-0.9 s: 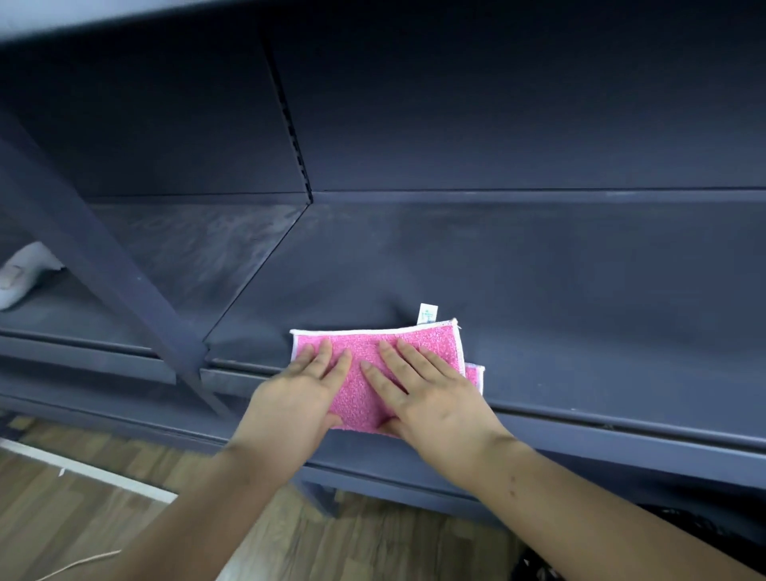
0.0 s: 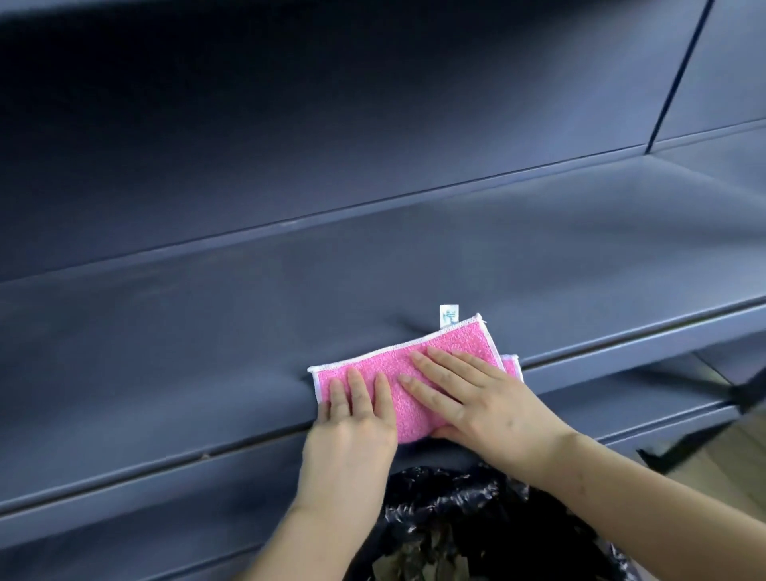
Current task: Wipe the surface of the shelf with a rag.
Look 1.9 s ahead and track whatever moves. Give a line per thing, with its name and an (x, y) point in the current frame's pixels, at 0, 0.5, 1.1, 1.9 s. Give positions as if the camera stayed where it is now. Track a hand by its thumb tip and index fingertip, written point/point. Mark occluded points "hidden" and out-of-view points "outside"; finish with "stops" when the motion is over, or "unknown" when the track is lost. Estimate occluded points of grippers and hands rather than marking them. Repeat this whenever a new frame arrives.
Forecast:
pink rag with white trim: (409, 376) (662, 311) outside outside
left hand: (359, 500)/(357, 422) (614, 371)/(606, 353) outside/(748, 285) outside
right hand: (424, 421)/(404, 369) (687, 335)/(650, 305) outside outside

